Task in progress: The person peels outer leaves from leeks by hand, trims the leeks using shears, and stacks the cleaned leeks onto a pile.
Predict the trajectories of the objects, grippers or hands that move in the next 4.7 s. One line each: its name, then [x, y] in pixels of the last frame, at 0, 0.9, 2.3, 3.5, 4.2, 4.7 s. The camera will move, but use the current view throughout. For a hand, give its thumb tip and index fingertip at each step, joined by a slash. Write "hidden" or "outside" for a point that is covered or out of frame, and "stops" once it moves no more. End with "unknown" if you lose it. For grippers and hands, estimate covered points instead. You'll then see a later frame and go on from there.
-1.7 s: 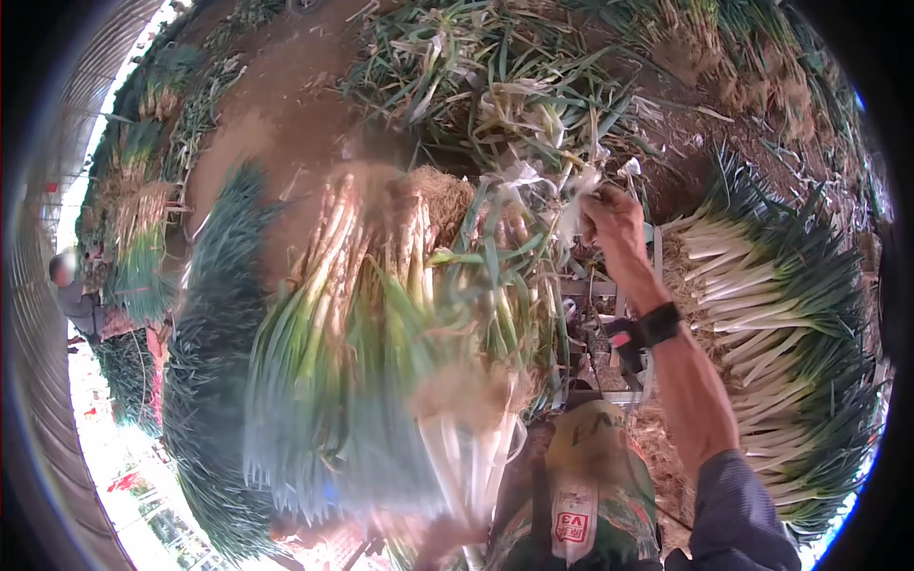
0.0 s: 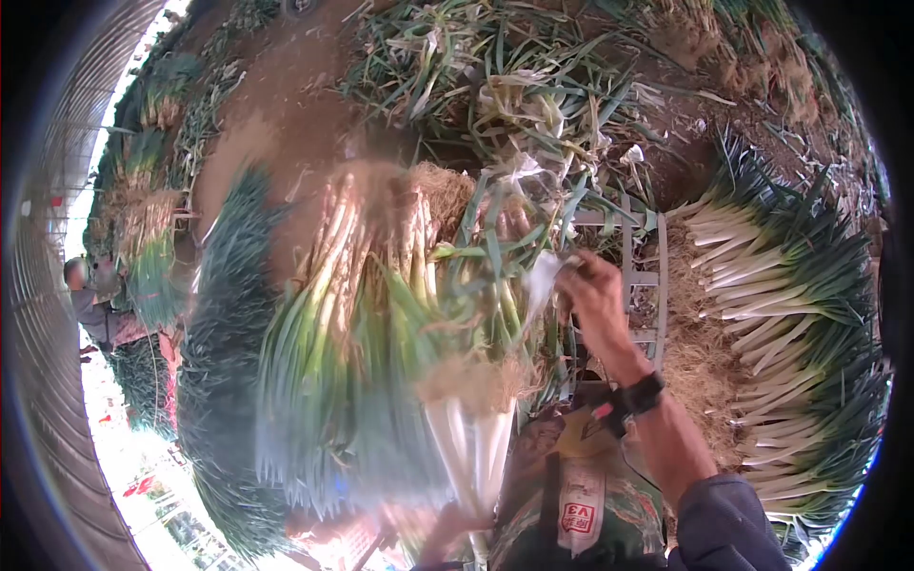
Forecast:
small bunch of peeled leeks: [473, 478] [328, 472] [420, 378] [429, 381] stops
left hand: [492, 519]/[490, 507] [379, 474]/[378, 460] [449, 396]/[445, 377] [224, 303]/[196, 282] [433, 400]/[427, 399] [241, 339]/[245, 349]
right hand: [558, 284]/[552, 266] [544, 416]/[538, 375] [537, 470]/[538, 434] [538, 463]/[537, 424] stops

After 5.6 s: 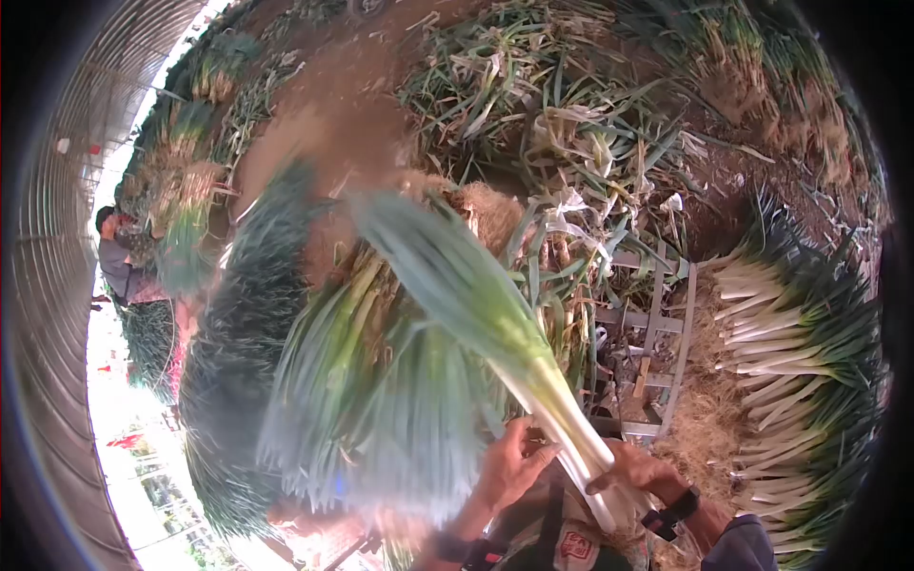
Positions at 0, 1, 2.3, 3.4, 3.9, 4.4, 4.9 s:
small bunch of peeled leeks: [514, 350] [606, 291] [707, 297] [818, 357] [799, 349] stops
left hand: [557, 445]/[539, 421] [622, 365]/[603, 368] [729, 361]/[708, 342] [652, 434]/[634, 423] [633, 443]/[610, 430] [539, 446]/[530, 443] [575, 430]/[565, 408]
right hand: [587, 497]/[582, 453] [622, 492]/[613, 441] [699, 464]/[717, 418] [797, 376]/[796, 379] [765, 376]/[764, 374] [675, 477]/[676, 468] [687, 479]/[696, 474]

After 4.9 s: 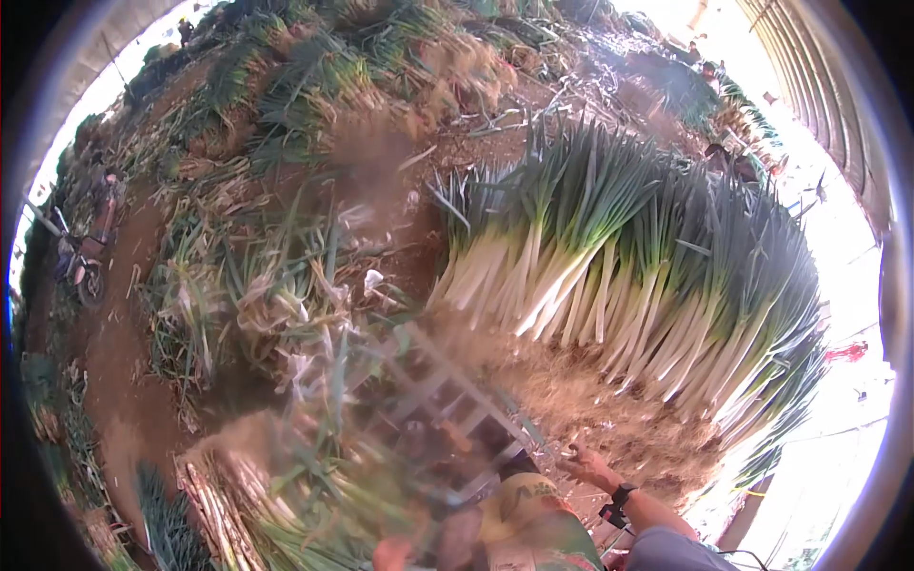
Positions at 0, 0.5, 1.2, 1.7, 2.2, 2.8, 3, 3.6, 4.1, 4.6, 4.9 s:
small bunch of peeled leeks: [568, 253] [568, 253] [568, 253] [568, 253] [568, 253] [568, 253] [568, 253] [548, 240] [530, 236] [541, 245] [545, 248]
large bundle of peeled leeks: [500, 246] [500, 246] [500, 246] [500, 246] [500, 246] [500, 246] [500, 246] [529, 252] [513, 246] [523, 252] [524, 255]
left hand: [404, 543]/[393, 530] [409, 511]/[397, 503] [425, 546]/[417, 541] [414, 545]/[407, 536] [416, 398]/[398, 383] [528, 264]/[497, 247] [539, 267]/[509, 252] [527, 251]/[517, 231] [500, 223]/[501, 206] [513, 225]/[511, 206] [522, 238]/[510, 216]
right hand: [558, 467]/[569, 447] [572, 393]/[585, 380] [569, 509]/[574, 502] [591, 497]/[587, 493] [605, 391]/[618, 375] [581, 221]/[591, 237] [577, 218]/[590, 231] [565, 214]/[567, 221] [551, 208]/[547, 219] [564, 223]/[565, 234] [535, 279]/[547, 283]

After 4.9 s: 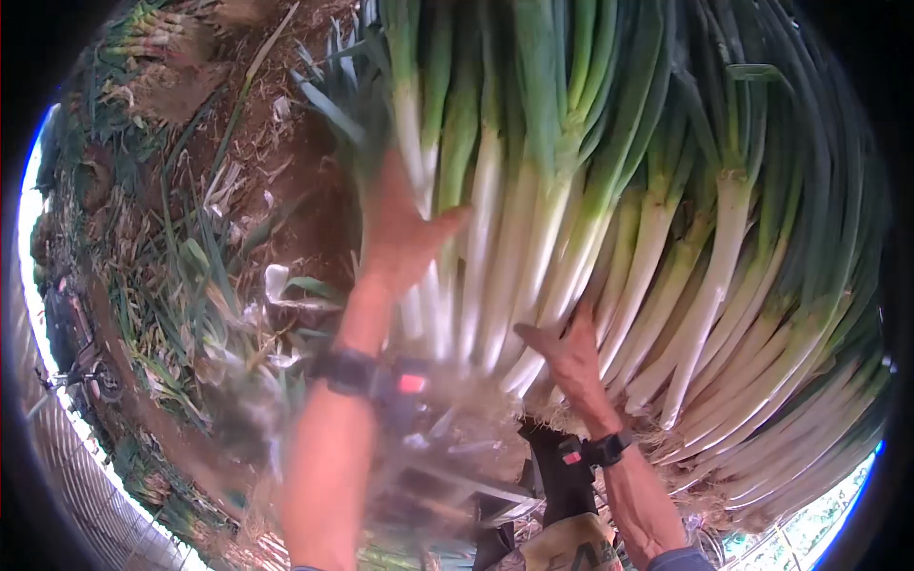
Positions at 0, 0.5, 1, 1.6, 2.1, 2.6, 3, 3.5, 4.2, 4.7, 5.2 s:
small bunch of peeled leeks: [550, 193] [497, 161] [520, 181] [524, 181] [493, 190] stops
large bundle of peeled leeks: [500, 193] [453, 159] [465, 184] [466, 168] [439, 172] stops
left hand: [460, 208]/[408, 135] [458, 168]/[416, 110] [442, 190]/[410, 116] [431, 234]/[389, 166] [459, 539]/[449, 518] outside stops
right hand: [523, 323]/[563, 287] [442, 264]/[470, 259] [463, 292]/[490, 293] [478, 297]/[523, 282] [538, 456]/[532, 438] outside unknown

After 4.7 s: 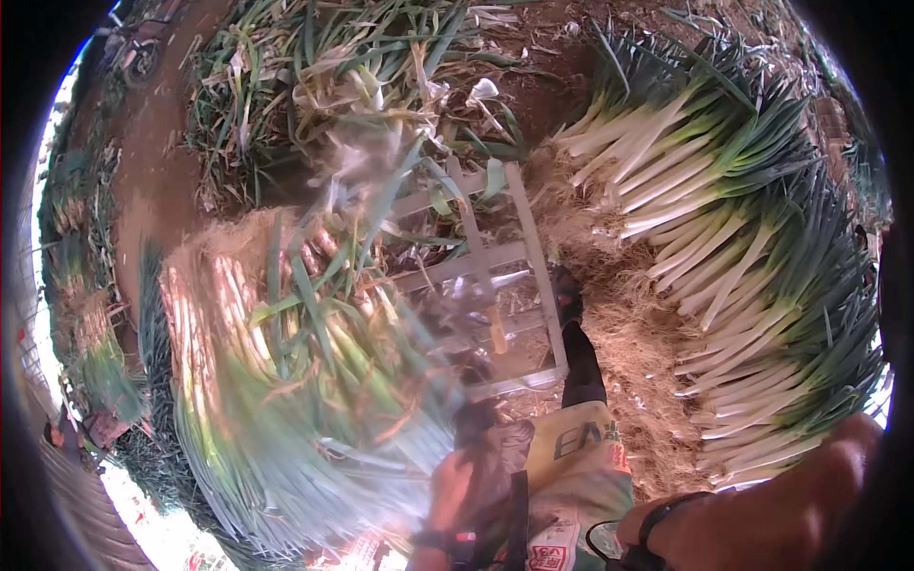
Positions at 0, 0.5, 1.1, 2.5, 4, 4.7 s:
bunch of unpeeled leeks: hidden hidden [137, 409] [145, 405] [125, 405] [181, 393]
single unpeeled leek: hidden hidden hidden hidden [245, 359] [290, 358]
left hand: [473, 462]/[464, 450] [469, 462]/[462, 448] [462, 465]/[455, 450] [246, 377]/[233, 373] [255, 383]/[244, 377] [296, 386]/[282, 375]
right hand: [836, 496]/[800, 508] [802, 516]/[751, 534] outside [469, 437]/[477, 424] [502, 425]/[515, 417] [451, 418]/[461, 408]

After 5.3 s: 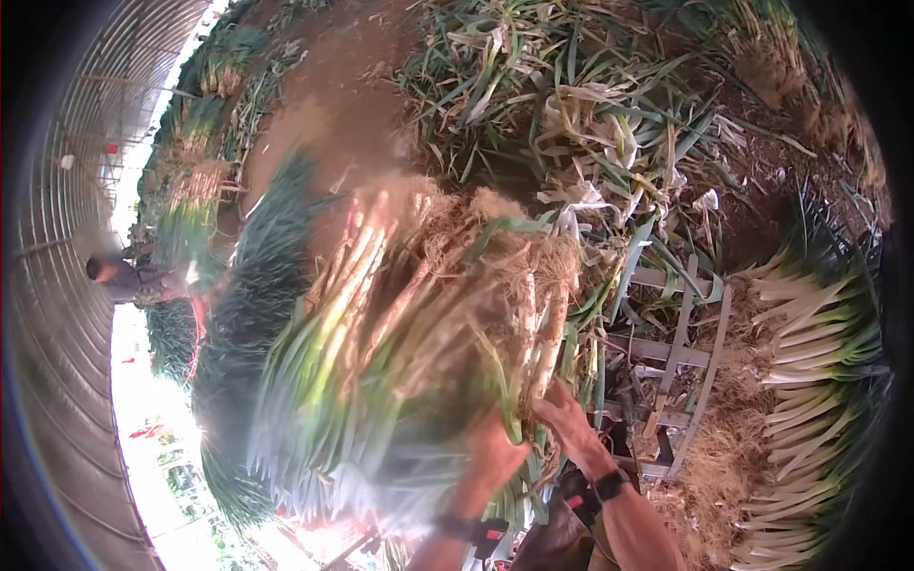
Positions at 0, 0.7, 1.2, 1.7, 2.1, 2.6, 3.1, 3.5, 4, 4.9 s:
bunch of unpeeled leeks: [507, 414] [509, 431] [491, 415] [499, 403] [510, 406] [515, 400] [519, 403] [518, 390] [520, 392] [501, 396]
single unpeeled leek: [538, 393] [561, 398] [581, 425] [601, 434] [592, 429] [574, 423] [583, 419] [638, 443] [613, 392] [589, 399]
left hand: [530, 436]/[514, 406] [532, 462]/[522, 435] [509, 436]/[489, 415] [525, 405]/[497, 391] [544, 412]/[510, 384] [560, 343]/[553, 324] [571, 333]/[561, 326] [569, 316]/[554, 315] [571, 322]/[553, 318] [552, 336]/[544, 326]
right hand: [538, 405]/[537, 386] [560, 385]/[552, 397] [579, 421]/[565, 424] [599, 436]/[590, 450] [590, 432]/[582, 444] [576, 428]/[571, 429] [587, 331]/[585, 340] [681, 356]/[672, 349] [603, 350]/[621, 321] [585, 345]/[585, 330]

